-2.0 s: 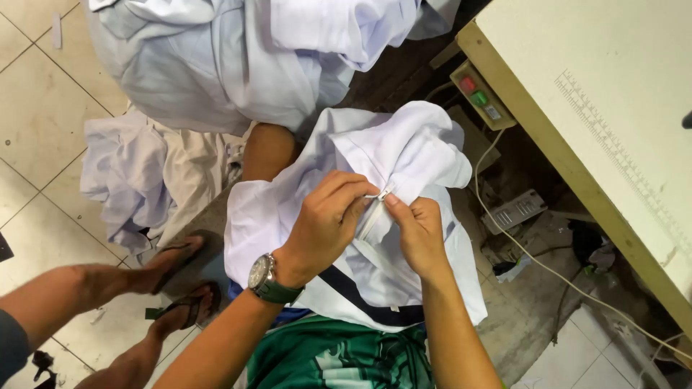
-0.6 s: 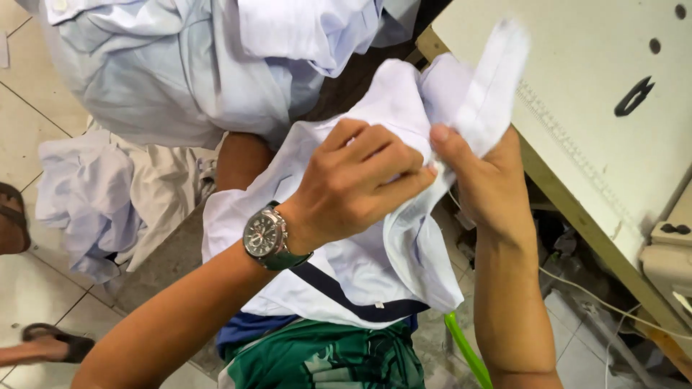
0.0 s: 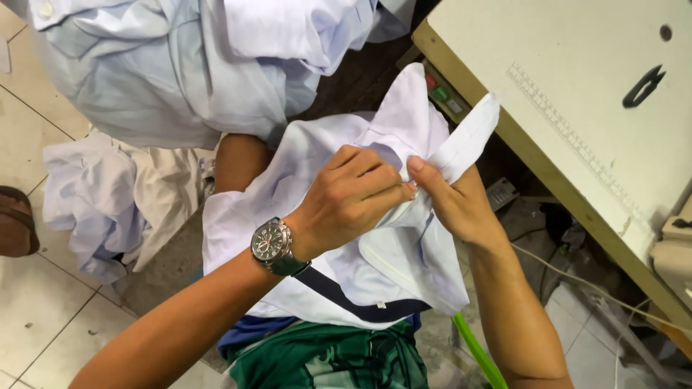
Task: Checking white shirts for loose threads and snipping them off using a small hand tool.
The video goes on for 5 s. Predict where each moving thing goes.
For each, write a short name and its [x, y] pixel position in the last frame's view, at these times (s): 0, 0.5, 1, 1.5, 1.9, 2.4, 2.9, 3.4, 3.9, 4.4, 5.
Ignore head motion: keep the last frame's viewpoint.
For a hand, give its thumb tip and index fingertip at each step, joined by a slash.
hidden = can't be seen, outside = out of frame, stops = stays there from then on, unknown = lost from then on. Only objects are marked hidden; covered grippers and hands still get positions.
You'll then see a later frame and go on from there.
white shirt with navy-lined collar: [368, 221] [416, 185] [356, 182] [342, 209] [330, 192] [356, 160] [305, 197] [331, 178] [290, 189] [289, 190] [296, 199]
left hand: [414, 186]/[387, 205] [412, 224]/[408, 238] [375, 150]/[366, 157] [348, 149]/[343, 156] [342, 144]/[337, 149] [368, 253]/[364, 260] [167, 248]/[132, 196] [238, 213]/[229, 210] [244, 227]/[247, 219] [298, 213]/[298, 223] [323, 250]/[318, 248]
right hand: [419, 158]/[426, 169] [600, 62]/[574, 50] unknown

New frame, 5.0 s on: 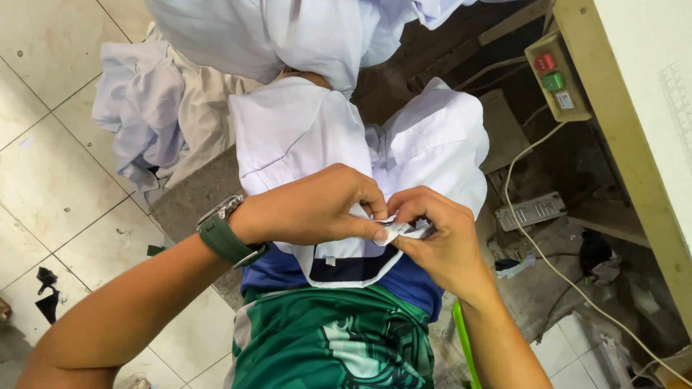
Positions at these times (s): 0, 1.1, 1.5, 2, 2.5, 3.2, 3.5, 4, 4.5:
white shirt with navy-lined collar: [368, 173] [347, 168] [356, 160] [378, 157] [364, 198] [334, 181] [351, 174] [355, 165] [369, 165]
small black thread snips: hidden hidden [441, 80] [469, 193] [447, 296] [316, 203] [321, 203] [321, 197] [322, 171]
left hand: [387, 237]/[380, 233] [272, 214]/[273, 212] [352, 242]/[347, 214] [383, 172]/[377, 166] [314, 186]/[314, 151] [289, 185]/[291, 177] [299, 183]/[303, 171] [304, 176]/[301, 165] [295, 156]/[303, 155]
right hand: [377, 230]/[389, 224] [604, 175]/[595, 165] [438, 94]/[439, 87] [459, 199]/[457, 184] [426, 297]/[426, 274] [335, 189]/[326, 195] [326, 191]/[312, 196] [320, 179]/[313, 186] [319, 164]/[315, 172]

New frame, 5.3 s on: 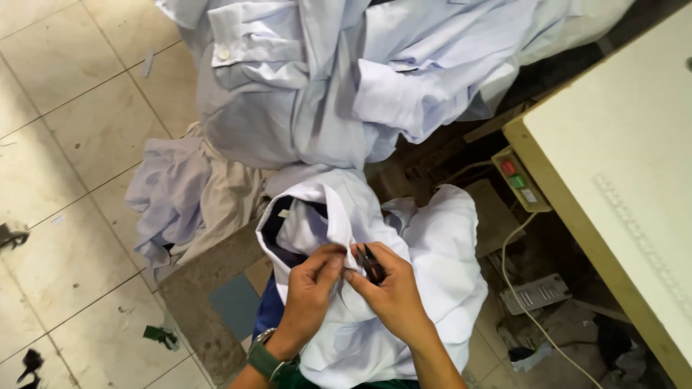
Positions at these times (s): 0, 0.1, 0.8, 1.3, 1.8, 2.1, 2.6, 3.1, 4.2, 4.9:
white shirt with navy-lined collar: [384, 270] [383, 273] [379, 282] [382, 255] [382, 258] [382, 257] [382, 260] [371, 268] [396, 261] [394, 261]
small black thread snips: [370, 264] [375, 262] [382, 269] [381, 266] [375, 284] [377, 282] [384, 265] [402, 255] [394, 280] [406, 286]
left hand: [341, 259]/[353, 260] [349, 260]/[360, 263] [354, 267]/[344, 260] [350, 266]/[369, 219] [333, 258]/[347, 254] [338, 256]/[342, 258] [348, 226]/[351, 224] [328, 263]/[332, 257] [347, 233]/[340, 181] [384, 246]/[382, 252]
right hand: [345, 270]/[348, 250] [353, 267]/[353, 249] [357, 272]/[368, 274] [359, 272]/[377, 283] [357, 284]/[362, 279] [353, 283]/[359, 277] [357, 275]/[366, 249] [385, 263]/[383, 263] [367, 278]/[366, 261] [385, 275]/[379, 270]

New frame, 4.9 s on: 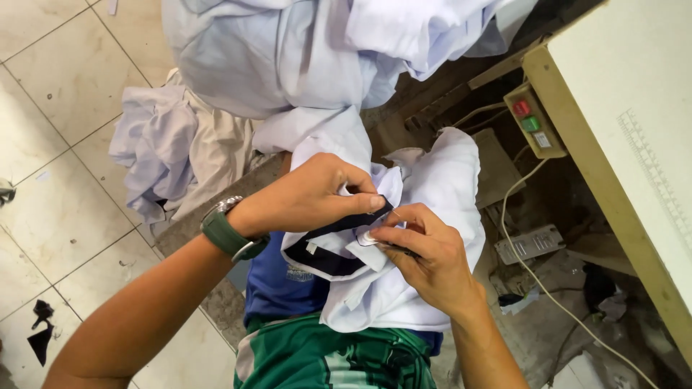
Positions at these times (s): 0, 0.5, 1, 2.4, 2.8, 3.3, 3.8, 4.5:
small black thread snips: [402, 247] [421, 240] [406, 240] [392, 228] [405, 219] [404, 214] [406, 219] [401, 222]
left hand: [379, 205]/[377, 212] [387, 216]/[379, 235] [383, 246]/[378, 230] [367, 225]/[372, 225] [372, 227]/[387, 222] [370, 219]/[381, 210] [379, 222]/[373, 218] [373, 225]/[370, 220]
right hand: [380, 236]/[373, 231] [390, 234]/[384, 229] [385, 239]/[378, 230] [364, 244]/[370, 226] [377, 231]/[383, 216] [371, 222]/[380, 215] [374, 228]/[382, 222] [373, 230]/[381, 222]

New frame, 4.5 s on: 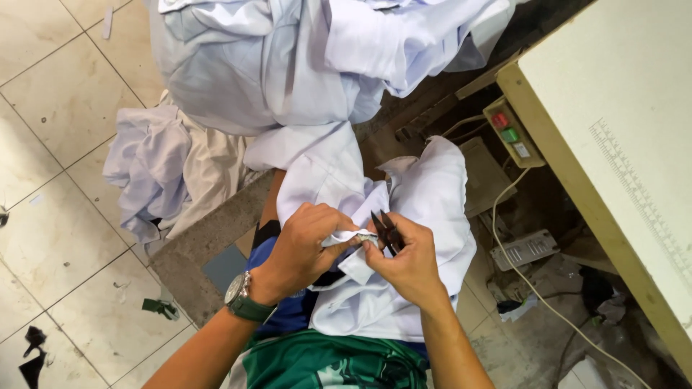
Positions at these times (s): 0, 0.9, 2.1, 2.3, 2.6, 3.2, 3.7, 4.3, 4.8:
white shirt with navy-lined collar: [376, 227] [375, 232] [363, 230] [361, 227] [357, 216] [366, 225] [371, 231] [373, 222] [365, 232]
small black thread snips: [387, 232] [386, 241] [324, 207] [314, 203] [308, 197] [310, 198] [308, 194] [314, 191] [355, 209]
left hand: [359, 237]/[356, 232] [353, 243]/[355, 235] [304, 213]/[302, 207] [298, 207]/[295, 204] [293, 203]/[291, 200] [295, 205]/[293, 200] [297, 200]/[294, 197] [297, 206]/[301, 197] [323, 221]/[324, 226]
right hand: [360, 241]/[367, 233] [361, 241]/[374, 244] [311, 213]/[327, 218] [302, 207]/[318, 214] [298, 201]/[313, 210] [298, 202]/[309, 211] [300, 200]/[310, 206] [304, 201]/[312, 201] [332, 217]/[328, 212]

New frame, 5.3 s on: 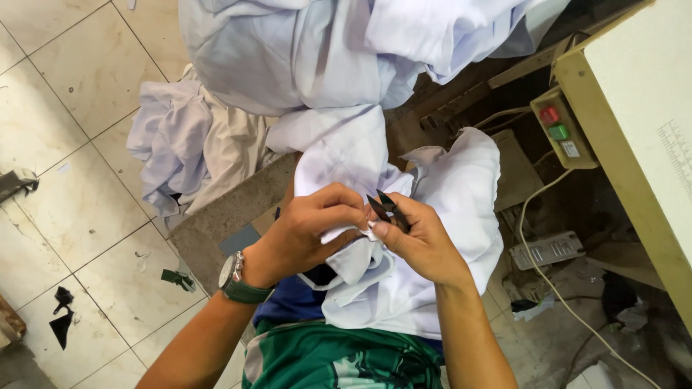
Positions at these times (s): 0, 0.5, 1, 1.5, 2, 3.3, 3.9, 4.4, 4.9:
white shirt with navy-lined collar: [395, 221] [394, 221] [373, 227] [374, 223] [346, 232] [370, 258] [402, 229] [382, 226] [385, 225]
small black thread snips: [389, 212] [419, 213] [485, 228] [482, 229] [483, 226] [503, 245] [603, 286] [430, 274] [365, 293]
left hand: [365, 224]/[369, 228] [327, 197]/[335, 202] [221, 184]/[221, 178] [293, 204]/[269, 166] [165, 203]/[156, 181] [285, 210]/[288, 205] [401, 287]/[402, 255] [339, 271]/[356, 243] [350, 271]/[355, 269]
right hand: [367, 224]/[366, 222] [403, 210]/[389, 210] [467, 224]/[466, 219] [467, 224]/[469, 221] [456, 230]/[479, 215] [472, 249]/[502, 230] [579, 272]/[583, 273] [428, 273]/[420, 272] [362, 289]/[349, 290]

